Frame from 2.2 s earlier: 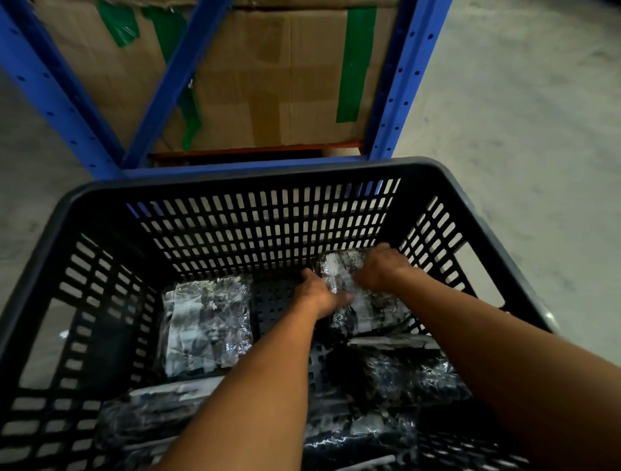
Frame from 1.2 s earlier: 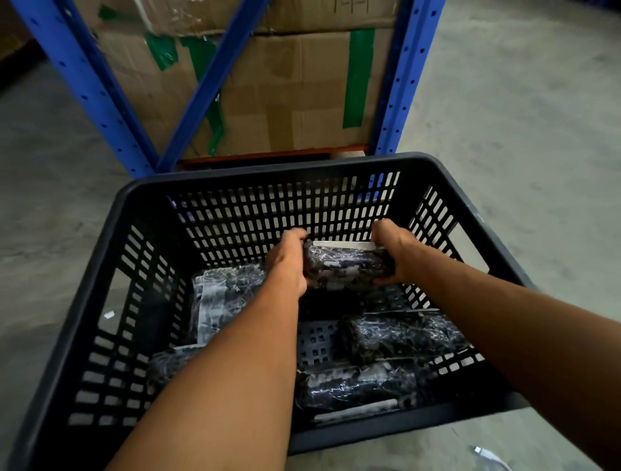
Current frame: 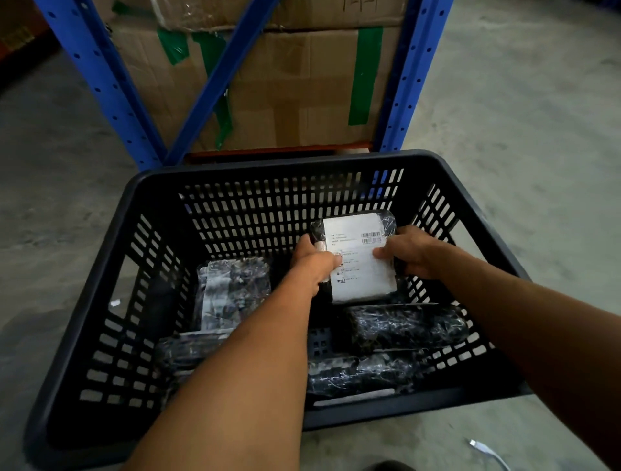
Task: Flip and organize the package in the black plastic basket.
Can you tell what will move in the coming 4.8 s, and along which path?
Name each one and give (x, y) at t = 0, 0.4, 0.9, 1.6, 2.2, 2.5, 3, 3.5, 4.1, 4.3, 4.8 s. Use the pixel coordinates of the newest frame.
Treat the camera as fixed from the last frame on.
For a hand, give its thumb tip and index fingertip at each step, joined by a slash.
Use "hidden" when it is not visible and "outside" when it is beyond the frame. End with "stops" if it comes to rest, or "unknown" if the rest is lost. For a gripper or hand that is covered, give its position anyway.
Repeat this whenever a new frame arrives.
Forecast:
black plastic-wrapped package with white label: (357, 257) (363, 261) (362, 255) (357, 290) (357, 290) (357, 290) (357, 290) (357, 290) (357, 290) hidden hidden
black plastic-wrapped package with white label: (405, 327) (405, 327) (405, 327) (398, 325) (311, 207) (281, 188) (287, 152) (287, 147) (350, 221) (367, 258) (368, 257)
left hand: (340, 263)/(325, 244) (347, 284)/(330, 266) (343, 282)/(323, 272) (364, 305)/(347, 309) (284, 233)/(283, 229) (267, 210)/(261, 206) (235, 108)/(256, 155) (229, 172)/(226, 120) (305, 234)/(314, 225) (338, 273)/(339, 258) (343, 279)/(333, 262)
right hand: (373, 257)/(373, 247) (363, 278)/(373, 267) (360, 277)/(374, 268) (387, 299)/(404, 305) (329, 213)/(350, 211) (315, 187)/(322, 189) (345, 186)/(328, 136) (344, 137)/(334, 142) (375, 218)/(367, 212) (378, 261)/(384, 247) (367, 267)/(384, 251)

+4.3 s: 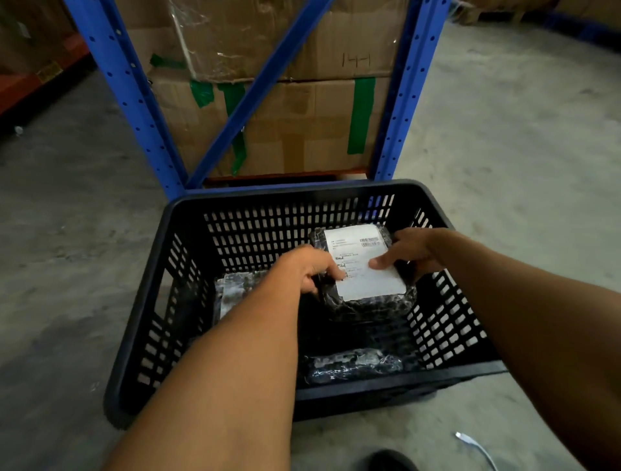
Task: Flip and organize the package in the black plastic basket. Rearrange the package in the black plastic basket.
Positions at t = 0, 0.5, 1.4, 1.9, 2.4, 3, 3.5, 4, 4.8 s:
black plastic-wrapped package with white label: (362, 269) (363, 269) (361, 264) (386, 262) (389, 269) (387, 288) stops
black plastic-wrapped package with white label: (352, 366) (352, 366) (352, 366) (352, 366) (352, 366) (345, 360) (352, 358) (383, 318) (342, 227)
left hand: (339, 283)/(340, 270) (343, 289)/(334, 274) (338, 289)/(325, 273) (338, 286)/(330, 277) (343, 308)/(329, 299) (347, 345)/(325, 352) (358, 343)/(343, 358) (367, 278)/(346, 283) (324, 194)/(315, 224)
right hand: (373, 273)/(378, 261) (364, 279)/(379, 264) (365, 279)/(376, 265) (369, 275)/(379, 266) (372, 281)/(384, 265) (361, 342)/(377, 336) (364, 340)/(374, 337) (395, 272)/(415, 301) (368, 213)/(368, 222)

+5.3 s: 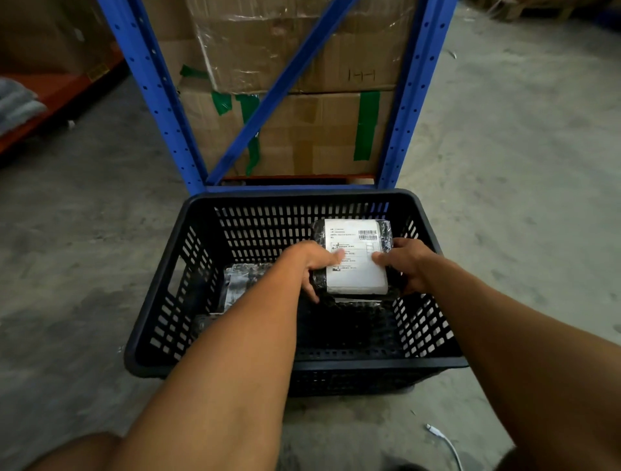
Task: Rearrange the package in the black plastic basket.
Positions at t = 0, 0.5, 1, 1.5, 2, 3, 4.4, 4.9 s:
black plastic-wrapped package with white label: (243, 285) (243, 285) (243, 285) (251, 287) (251, 284) (261, 231) (246, 271) (244, 273)
left hand: (346, 258)/(324, 264) (348, 282)/(331, 273) (346, 272)/(319, 267) (238, 274)/(232, 272) (240, 288)/(227, 284) (219, 227)/(226, 227) (245, 287)/(236, 280) (237, 294)/(232, 290)
right hand: (368, 258)/(374, 249) (365, 273)/(378, 262) (369, 269)/(382, 262) (267, 278)/(279, 276) (263, 301)/(275, 300) (308, 214)/(300, 218) (267, 289)/(286, 277) (269, 291)/(283, 284)

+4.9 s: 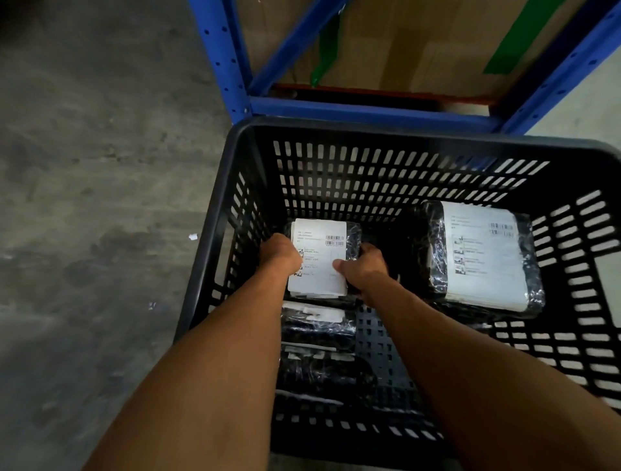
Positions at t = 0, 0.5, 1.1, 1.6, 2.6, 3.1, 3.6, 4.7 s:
black plastic-wrapped package with white label: (322, 258) (340, 316) (340, 316) (340, 316) (340, 316) (340, 316) hidden hidden
black plastic-wrapped package with white label: (318, 326) (319, 340) (369, 374) (446, 316) (432, 303) (358, 279) (339, 282) (323, 257)
left hand: (291, 260)/(282, 251) (292, 292)/(284, 283) (306, 269)/(286, 280) (328, 287)/(318, 233) (330, 266)/(362, 227) (333, 253)/(308, 239) (301, 319)/(269, 226) (298, 290)/(263, 226)
right hand: (334, 263)/(349, 252) (340, 290)/(353, 293) (379, 280)/(383, 296) (433, 288)/(434, 228) (451, 257)/(420, 187) (367, 270)/(381, 224) (342, 326)/(369, 264) (329, 295)/(372, 247)

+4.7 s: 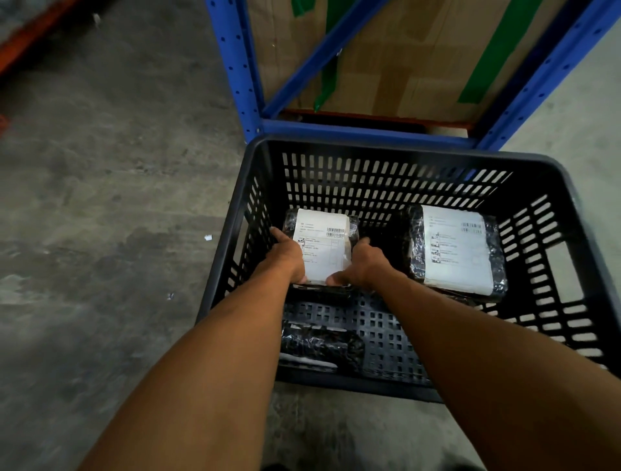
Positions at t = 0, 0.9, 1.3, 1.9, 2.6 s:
black plastic-wrapped package with white label: (321, 248) (324, 288) stops
black plastic-wrapped package with white label: (320, 349) (389, 263) (402, 226) (340, 237) (321, 235)
left hand: (299, 279)/(270, 225) (348, 225)/(334, 212) (373, 161)/(359, 187) (320, 241)/(310, 214) (302, 239)/(292, 218)
right hand: (326, 283)/(364, 245) (433, 153)/(406, 190) (426, 163)/(405, 195) (349, 257)/(357, 241) (329, 251)/(338, 238)

